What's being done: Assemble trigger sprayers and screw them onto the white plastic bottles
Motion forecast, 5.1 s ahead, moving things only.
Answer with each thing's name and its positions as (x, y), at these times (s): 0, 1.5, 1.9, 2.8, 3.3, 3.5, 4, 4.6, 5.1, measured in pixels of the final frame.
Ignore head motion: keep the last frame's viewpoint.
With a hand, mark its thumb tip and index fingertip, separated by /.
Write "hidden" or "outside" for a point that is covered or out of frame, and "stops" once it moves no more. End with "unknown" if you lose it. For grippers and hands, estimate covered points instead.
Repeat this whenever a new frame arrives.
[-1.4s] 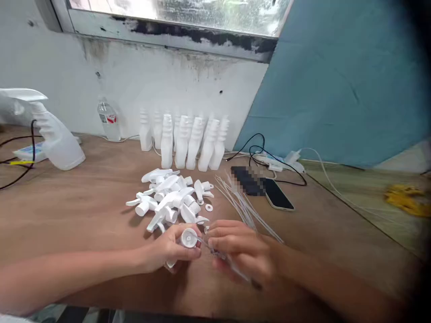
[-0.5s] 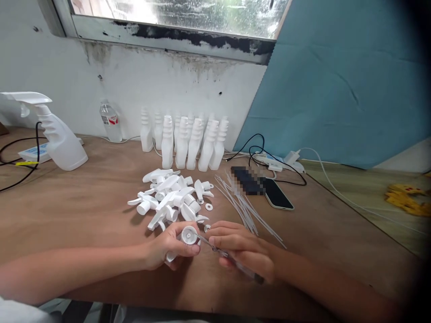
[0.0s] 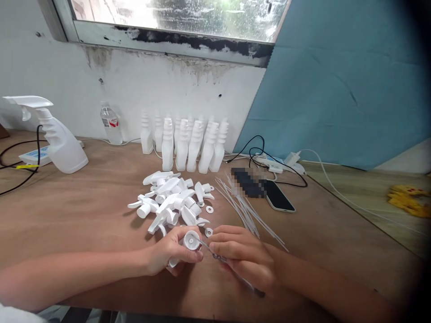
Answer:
small clear-handled screwdriver: (234, 270) (235, 260) (232, 236) (232, 220) (240, 258) (236, 255) (233, 235) (233, 230) (231, 221)
left hand: (204, 258)/(196, 248) (201, 256)/(197, 246) (199, 254)/(196, 244) (197, 264)/(196, 249) (199, 262)/(196, 249) (198, 260)/(195, 247) (196, 259)/(196, 246) (198, 262)/(198, 247) (200, 274)/(197, 253)
right hand: (222, 260)/(235, 280) (221, 254)/(229, 264) (228, 240)/(232, 238) (231, 220)/(237, 221) (229, 256)/(232, 259) (225, 255)/(231, 260) (227, 242)/(230, 240) (228, 232)/(216, 239) (229, 221)/(216, 235)

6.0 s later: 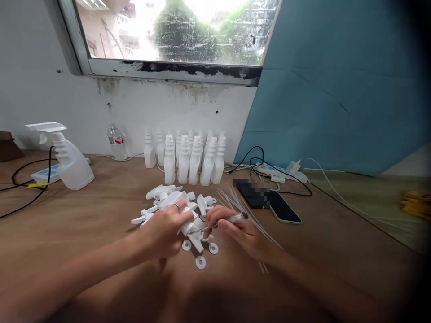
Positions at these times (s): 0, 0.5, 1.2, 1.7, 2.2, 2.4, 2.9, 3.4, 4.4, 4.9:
white trigger sprayer head: (185, 218) (181, 210) (180, 205) (172, 206) stops
small clear-handled screwdriver: (226, 222) (229, 225) (217, 232) stops
white plastic bottle: (74, 167) (74, 167) (74, 167) (74, 167) (75, 166) (76, 165) (148, 159) (190, 208) (194, 251) (143, 153)
white trigger sprayer head: (49, 131) (49, 131) (49, 131) (49, 131) (54, 132) (55, 132) (161, 86) (258, 167) (267, 156) (302, 130)
left hand: (179, 233)/(190, 229) (187, 222)/(187, 213) (182, 206)/(187, 192) (84, 162)/(60, 158) (87, 176)/(65, 173) (89, 177)/(75, 182) (143, 179)/(134, 172) (172, 224)/(175, 205) (170, 243)/(179, 244) (134, 164)/(137, 167)
right hand: (221, 223)/(212, 233) (224, 223)/(219, 225) (224, 231)/(209, 227) (223, 231)/(208, 227) (223, 230)/(208, 226) (223, 232)/(208, 228) (228, 184)/(223, 173) (242, 183)/(233, 171) (262, 169)/(257, 153) unknown

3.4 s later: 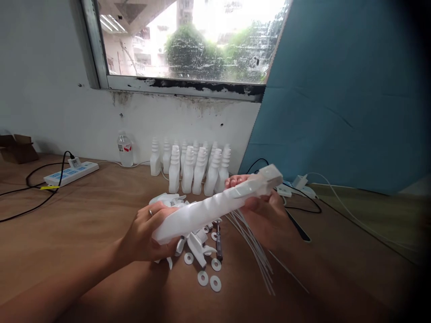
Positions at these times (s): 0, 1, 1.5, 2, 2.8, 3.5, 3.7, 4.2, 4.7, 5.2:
small clear-handled screwdriver: (219, 242) (219, 242) (219, 242) (219, 242) (219, 242) (219, 242) (217, 232) (239, 246) (233, 286) (232, 300)
white plastic bottle: (195, 217) (198, 261) (151, 160) (162, 170) stops
white trigger sprayer head: (263, 181) (272, 170) (307, 146) (336, 127) (208, 227) (201, 268) (196, 273) (189, 268) (188, 268) (185, 268)
thin translucent dip tube: hidden hidden hidden (311, 206) (271, 228) (236, 248) (224, 230) stops
white ring gasket: hidden hidden hidden hidden hidden (203, 272) (197, 272) (192, 263) (191, 264) (187, 263)
left hand: (176, 233)/(181, 213) (173, 251)/(182, 254) (142, 171)/(144, 173) (163, 180)/(158, 178) (209, 243)/(212, 205) (198, 253)/(207, 253) (197, 249)/(206, 255) (201, 246)/(197, 270) (201, 248)/(201, 263) (198, 251)/(196, 263)
right hand: (247, 196)/(238, 183) (267, 183)/(262, 167) unknown

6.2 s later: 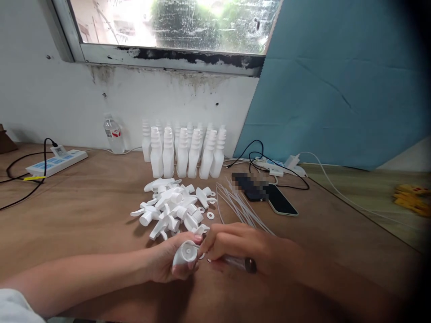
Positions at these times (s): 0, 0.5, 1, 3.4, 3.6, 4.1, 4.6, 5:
small clear-handled screwdriver: (229, 259) (220, 229) (220, 227) (227, 215) stops
white trigger sprayer head: (186, 256) (184, 269) (187, 267) (133, 200) stops
white ring gasket: (189, 251) (188, 265) (191, 264) (169, 252) stops
left hand: (201, 241)/(199, 255) (205, 253)/(200, 254) (208, 250)/(205, 253) (128, 172)/(125, 173) stops
right hand: (218, 262)/(214, 267) (218, 232)/(217, 234) (218, 228)/(219, 231) (276, 184)/(279, 180) (276, 188)/(279, 185) unknown

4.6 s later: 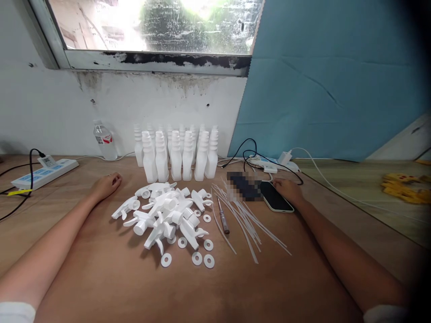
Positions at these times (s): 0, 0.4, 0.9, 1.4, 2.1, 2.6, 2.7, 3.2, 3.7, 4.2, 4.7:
white ring gasket: (209, 261) (209, 261) (209, 261) (209, 261) hidden hidden hidden (208, 239) (201, 259) (202, 265) (201, 267)
white trigger sprayer head: (127, 207) (127, 207) (127, 207) (124, 207) (194, 257) (195, 265) (195, 264) (194, 260) (194, 263) (195, 267) (195, 269)
left hand: (121, 180)/(120, 180) (121, 180)/(120, 181) (127, 212)/(138, 197) (128, 212)/(135, 200) (201, 274)/(208, 252) (198, 277)/(207, 262) (198, 275)/(206, 260) (199, 270)/(204, 258) (197, 275)/(206, 257) (199, 280)/(202, 264) (197, 281)/(206, 276)
right hand: (271, 187)/(273, 184) (271, 185)/(273, 183) (285, 177)/(280, 179) (225, 242)/(222, 248) (213, 260)/(217, 259) (212, 255)/(213, 254) (212, 256)/(214, 254) (216, 241)/(215, 243) (213, 272)/(208, 264) (210, 278)/(208, 271) (211, 275)/(207, 272)

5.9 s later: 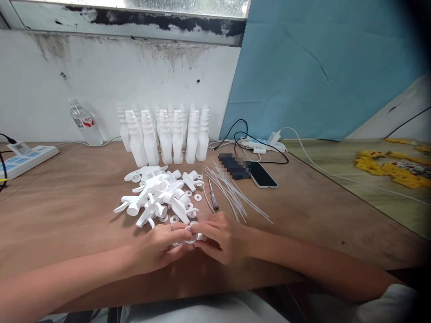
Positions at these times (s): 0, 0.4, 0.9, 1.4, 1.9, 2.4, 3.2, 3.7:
thin translucent dip tube: (207, 202) (207, 202) (216, 193) (213, 163) (223, 167) (231, 187) (232, 186) (241, 194)
left hand: (187, 246)/(196, 244) (188, 250)/(194, 244) (188, 250)/(195, 229) (189, 249)/(197, 228) (190, 248)/(197, 230) (189, 249)/(199, 230) (191, 249)/(199, 232) (189, 249)/(196, 238)
right hand: (200, 241)/(194, 236) (208, 215)/(204, 216) (222, 204)/(228, 207) (214, 193)/(210, 197) (210, 195)/(195, 209) (200, 217)/(201, 232) (197, 227)/(200, 234) (193, 231)/(196, 239)

